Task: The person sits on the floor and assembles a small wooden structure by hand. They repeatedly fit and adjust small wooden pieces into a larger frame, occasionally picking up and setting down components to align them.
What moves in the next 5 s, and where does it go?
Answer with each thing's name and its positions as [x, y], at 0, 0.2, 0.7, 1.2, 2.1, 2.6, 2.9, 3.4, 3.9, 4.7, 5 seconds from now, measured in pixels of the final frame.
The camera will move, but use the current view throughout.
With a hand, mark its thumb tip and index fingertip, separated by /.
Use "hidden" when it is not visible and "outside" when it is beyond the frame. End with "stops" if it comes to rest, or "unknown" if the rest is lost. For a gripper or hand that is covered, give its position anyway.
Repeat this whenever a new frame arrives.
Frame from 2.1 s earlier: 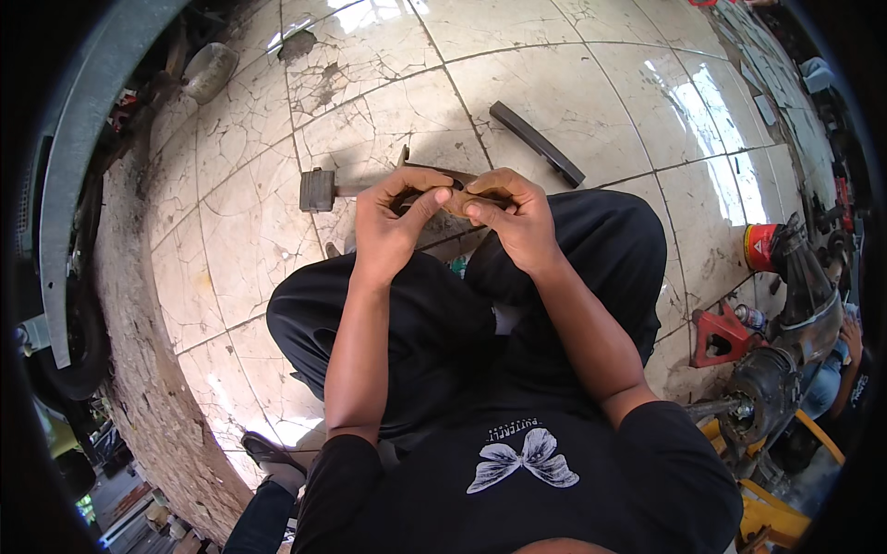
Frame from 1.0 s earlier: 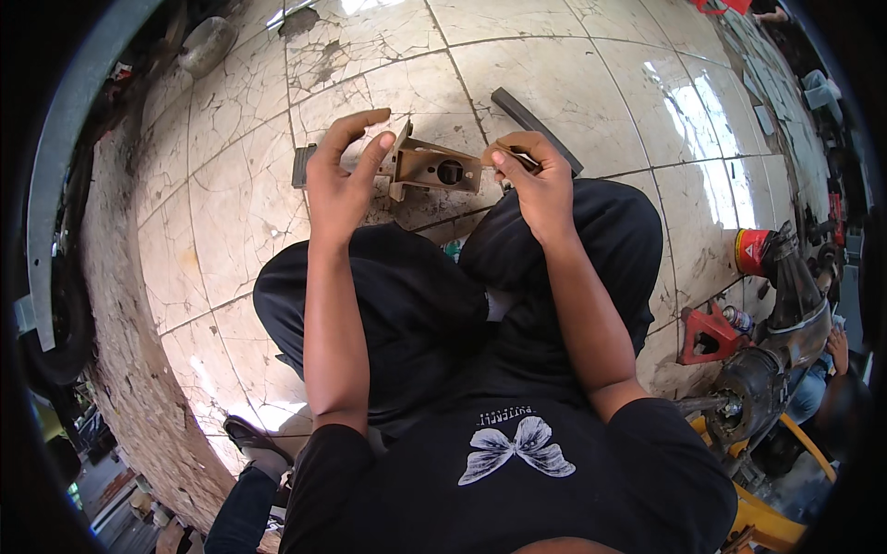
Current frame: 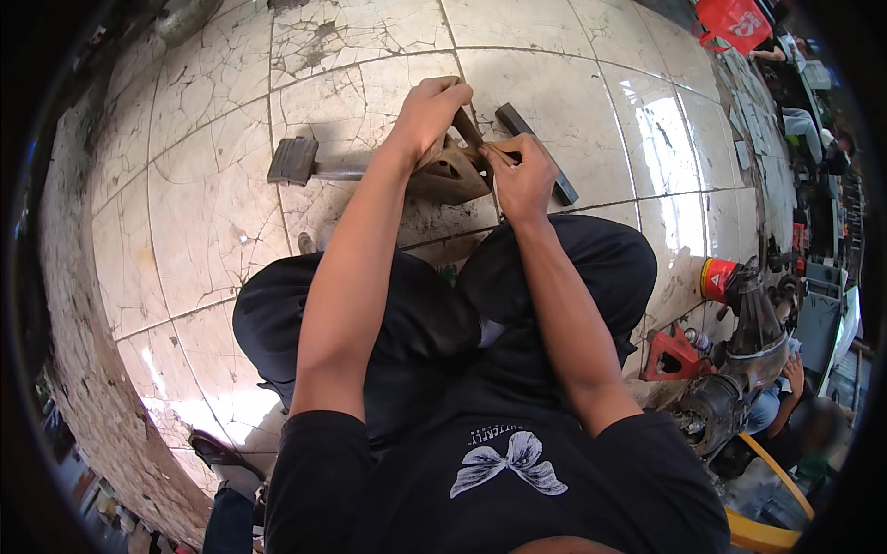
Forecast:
folded brown sandpaper: [492, 151] [483, 132] [477, 124] [480, 133] [497, 150] [497, 152] [483, 136] [473, 120] [475, 121] [485, 128] [485, 120]
left hand: [464, 91]/[459, 106] [460, 88]/[456, 106] [456, 87]/[452, 103] [460, 90]/[454, 108] [463, 93]/[457, 109] [464, 96]/[483, 98] [461, 93]/[482, 99] [463, 95]/[483, 102] [462, 99]/[483, 105] [463, 87]/[487, 88] [465, 85]/[491, 89]
right hand: [488, 148]/[501, 147] [474, 127]/[485, 123] [467, 129]/[477, 122] [472, 132]/[480, 127] [486, 148]/[494, 144] [485, 149]/[495, 146] [477, 135]/[485, 132] [463, 125]/[476, 118] [461, 122]/[476, 115] [466, 125]/[483, 124] [471, 122]/[486, 120]

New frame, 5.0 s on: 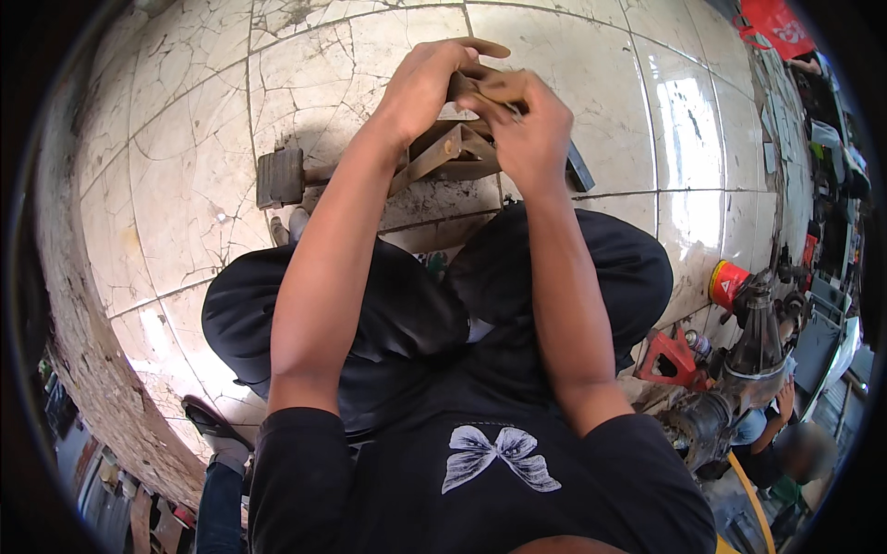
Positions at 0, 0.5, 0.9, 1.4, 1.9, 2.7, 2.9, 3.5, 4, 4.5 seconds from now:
folded brown sandpaper: [488, 93] [512, 120] [499, 75] [515, 67] [505, 70] [511, 76] [518, 72] [516, 68] [512, 69] [507, 77]
left hand: [464, 50]/[498, 54] [459, 56]/[494, 52] [460, 48]/[489, 50] [491, 62]/[489, 41] [483, 59]/[478, 31] [491, 69]/[491, 48] [494, 76]/[500, 51] [476, 58]/[481, 50] [490, 84]/[492, 58] [482, 79]/[486, 51]
right hand: [470, 94]/[489, 93] [496, 115]/[505, 113] [496, 76]/[519, 79] [532, 69]/[537, 62] [524, 78]/[518, 53] [526, 78]/[526, 55] [519, 70]/[513, 43] [501, 67]/[502, 48] [504, 75]/[517, 62] [496, 82]/[508, 63]

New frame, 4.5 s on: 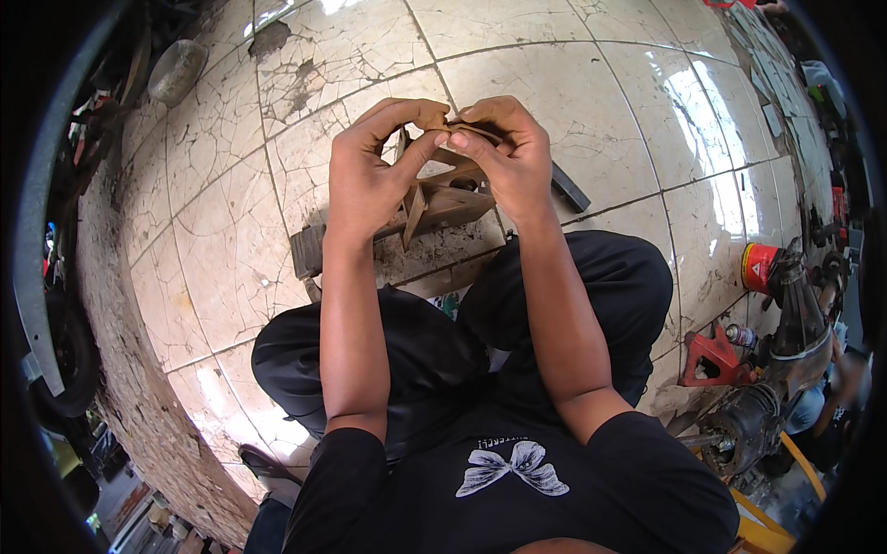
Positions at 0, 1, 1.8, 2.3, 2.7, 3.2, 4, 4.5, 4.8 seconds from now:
folded brown sandpaper: [462, 130] [447, 136] [459, 123] [467, 120] [516, 125] [470, 152] [489, 166] stops
left hand: [441, 138]/[437, 114] [426, 133]/[428, 127] [449, 139]/[446, 117] [450, 133]/[448, 111] [445, 126]/[420, 91] [436, 127]/[424, 146] [440, 124]/[425, 142] [437, 128]/[420, 147] [434, 130]/[418, 146]
right hand: [453, 137]/[460, 118] [448, 138]/[449, 123] [462, 129]/[456, 107] [463, 130]/[458, 106] [495, 123]/[496, 109] [469, 153]/[466, 146] [485, 166]/[488, 159] stops

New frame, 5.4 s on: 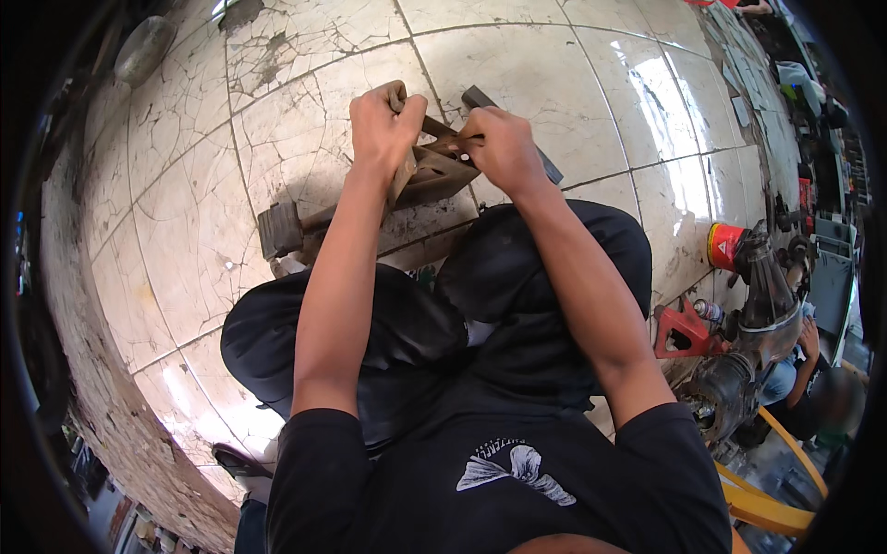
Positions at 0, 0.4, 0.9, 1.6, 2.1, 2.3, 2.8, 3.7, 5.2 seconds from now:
folded brown sandpaper: [455, 143] [485, 115] [473, 149] [453, 154] [449, 156] [464, 158] [455, 158] [448, 160] [423, 155]
rusty brown bracket frame: [431, 165] [434, 165] [435, 172] [431, 174] [428, 175] [432, 177] [430, 177] [428, 181] [419, 184]
left hand: [415, 98]/[395, 116] [418, 102]/[400, 119] [426, 111]/[404, 123] [424, 111]/[403, 123] [426, 110]/[403, 124] [427, 112]/[405, 126] [426, 112]/[406, 127] [426, 117]/[408, 129] [381, 70]/[392, 123]
right hand: [456, 142]/[466, 136] [478, 123]/[493, 120] [471, 156]/[472, 144] [449, 160]/[456, 145] [445, 159]/[446, 141] [457, 165]/[454, 147] [449, 167]/[454, 152] [444, 164]/[455, 158] [415, 160]/[444, 163]

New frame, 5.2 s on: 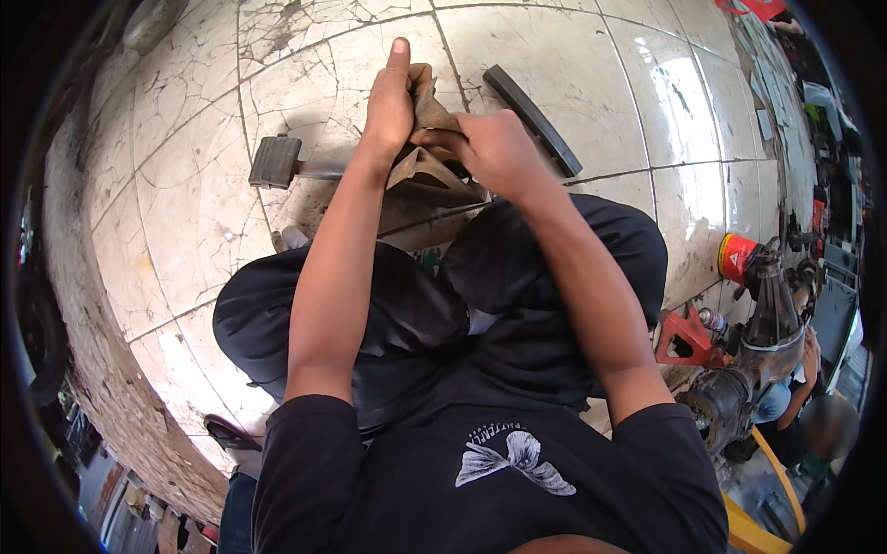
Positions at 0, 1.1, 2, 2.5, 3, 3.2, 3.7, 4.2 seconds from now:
folded brown sandpaper: [435, 133] [422, 96] [446, 96] [473, 119] [453, 110] [458, 113] [433, 116] [484, 93]
left hand: [396, 42]/[405, 97] [403, 93]/[407, 80] [417, 110]/[433, 91] [417, 77]/[441, 79] [430, 73]/[449, 97] [418, 68]/[446, 89] [388, 77]/[437, 94] [379, 65]/[389, 64]
right hand: [426, 137]/[458, 142] [433, 99]/[432, 85] [439, 107]/[442, 87] [453, 119]/[461, 100] [435, 115]/[454, 98] [437, 125]/[455, 106] [419, 121]/[437, 101] [477, 97]/[482, 82]

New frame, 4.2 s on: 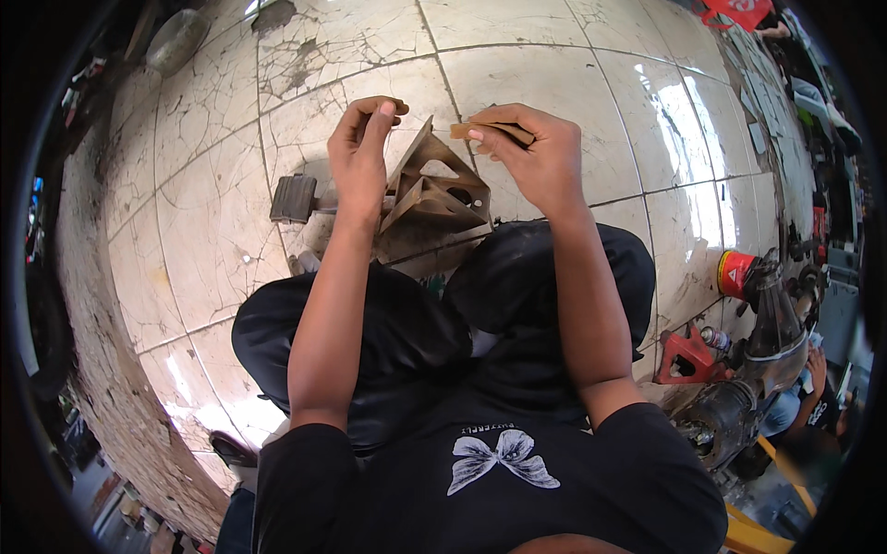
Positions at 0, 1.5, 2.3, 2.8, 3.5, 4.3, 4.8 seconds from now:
folded brown sandpaper: [480, 132] [445, 131] [465, 155] [454, 143] [436, 142] [658, 200] [515, 159]
left hand: [388, 107]/[397, 105] [421, 140]/[420, 123] [434, 119]/[447, 137] [436, 117]/[452, 128] [391, 117]/[408, 112] [567, 315]/[664, 73] [399, 128]/[397, 100]
right hand: [474, 134]/[477, 122] [441, 141]/[439, 112] [448, 159]/[457, 145] [435, 148]/[450, 138] [437, 147]/[452, 133] [644, 242]/[616, 137] [498, 162]/[503, 154]

